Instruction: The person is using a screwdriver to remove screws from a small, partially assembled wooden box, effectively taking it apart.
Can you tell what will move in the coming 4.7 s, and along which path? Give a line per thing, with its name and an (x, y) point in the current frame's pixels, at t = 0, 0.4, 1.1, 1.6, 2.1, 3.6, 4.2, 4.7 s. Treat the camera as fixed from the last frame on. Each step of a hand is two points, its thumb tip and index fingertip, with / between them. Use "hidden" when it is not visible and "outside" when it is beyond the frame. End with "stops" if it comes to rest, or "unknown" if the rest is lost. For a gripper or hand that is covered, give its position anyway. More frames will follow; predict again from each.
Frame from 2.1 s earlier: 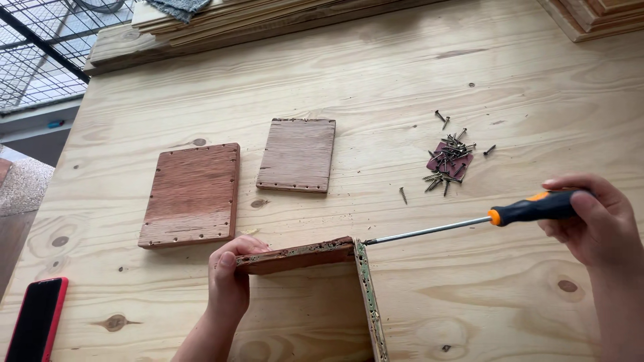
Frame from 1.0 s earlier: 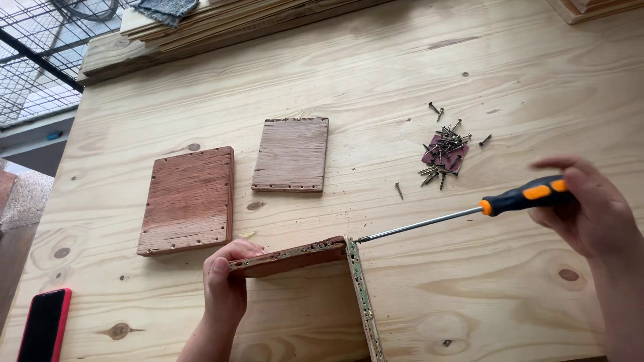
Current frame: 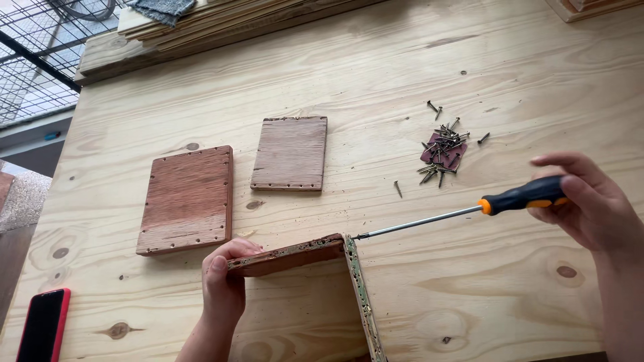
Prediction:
black and orange screwdriver: (483, 207) (487, 210) (491, 207) (491, 203) (490, 203) (484, 222) (484, 224) (479, 221)
right hand: (563, 178)/(530, 174) (572, 183)/(541, 165) (591, 186)/(553, 167) (579, 189)/(551, 163) (580, 186)/(547, 167) (564, 189)/(540, 194) (574, 208)/(550, 192) (578, 188)/(537, 187)

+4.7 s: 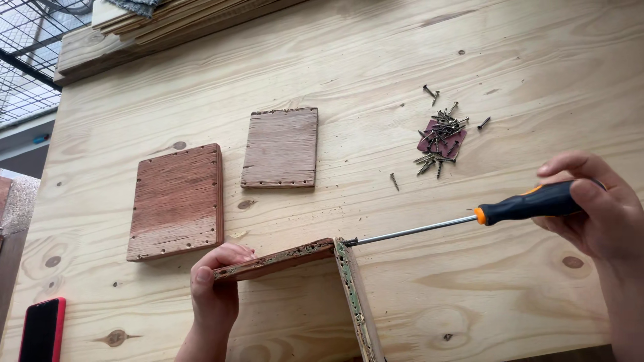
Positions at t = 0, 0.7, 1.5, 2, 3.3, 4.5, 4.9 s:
black and orange screwdriver: (479, 216) (479, 210) (477, 206) (481, 206) (481, 199) (486, 201) (473, 201)
right hand: (587, 180)/(542, 178) (581, 179)/(538, 169) (575, 172)/(533, 169) (576, 184)/(546, 163) (570, 175)/(545, 156) (586, 166)/(538, 152) (555, 156)/(523, 168)

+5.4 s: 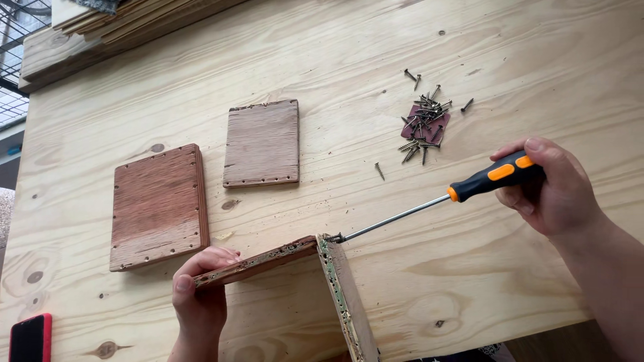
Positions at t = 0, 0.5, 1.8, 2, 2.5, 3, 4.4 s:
right hand: (530, 143)/(497, 158) (525, 153)/(501, 157) (521, 169)/(494, 150) (522, 154)/(490, 152) (507, 149)/(476, 162) (515, 154)/(492, 146) (527, 146)/(492, 141)

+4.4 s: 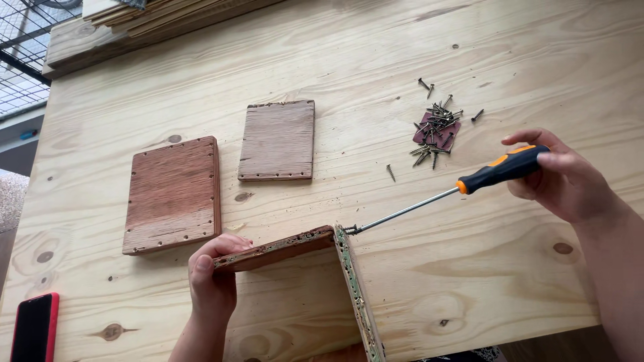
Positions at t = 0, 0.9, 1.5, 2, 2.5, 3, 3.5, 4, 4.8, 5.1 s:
black and orange screwdriver: (461, 187) (469, 202) (475, 210) (461, 212) stops
right hand: (539, 153)/(505, 147) (549, 163)/(510, 175) (541, 171)/(517, 184) (527, 179)/(505, 190) (527, 179)/(504, 191) (537, 184)/(517, 190) (542, 181)/(522, 190) (557, 189)/(536, 193) (531, 177)/(510, 197) (535, 180)/(517, 193)

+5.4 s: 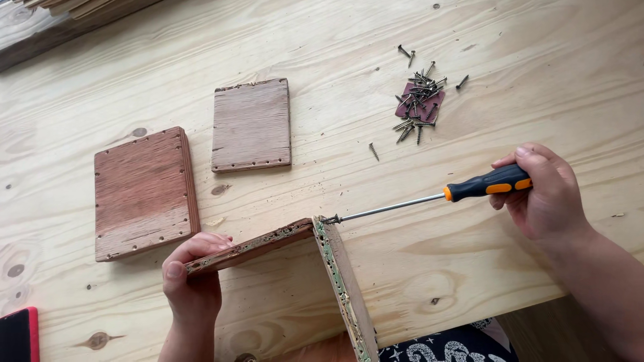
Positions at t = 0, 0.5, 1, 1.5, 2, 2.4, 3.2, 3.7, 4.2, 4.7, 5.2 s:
black and orange screwdriver: (446, 194) (448, 195) (445, 192) (442, 189) (441, 188) (441, 190) (437, 183) (436, 184) (435, 184) (438, 191) (443, 186)
right hand: (518, 153)/(499, 169) (519, 153)/(502, 170) (510, 148)/(492, 166) (508, 144)/(480, 159) (501, 146)/(477, 158) (503, 149)/(485, 162) (463, 160)/(481, 173) (466, 126)/(467, 161) (473, 164)/(472, 155) (466, 181)/(478, 166) (511, 146)/(489, 148)

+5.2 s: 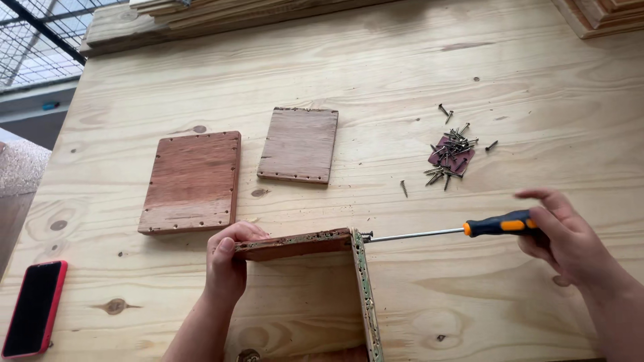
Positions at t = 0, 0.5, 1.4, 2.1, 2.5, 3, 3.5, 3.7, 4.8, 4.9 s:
right hand: (534, 205)/(514, 204) (539, 214)/(509, 212) (548, 216)/(516, 210) (535, 225)/(523, 208) (550, 216)/(517, 210) (548, 223)/(525, 206) (552, 216)/(517, 201) (549, 219)/(524, 201) (530, 216)/(509, 222) (534, 219)/(514, 221)

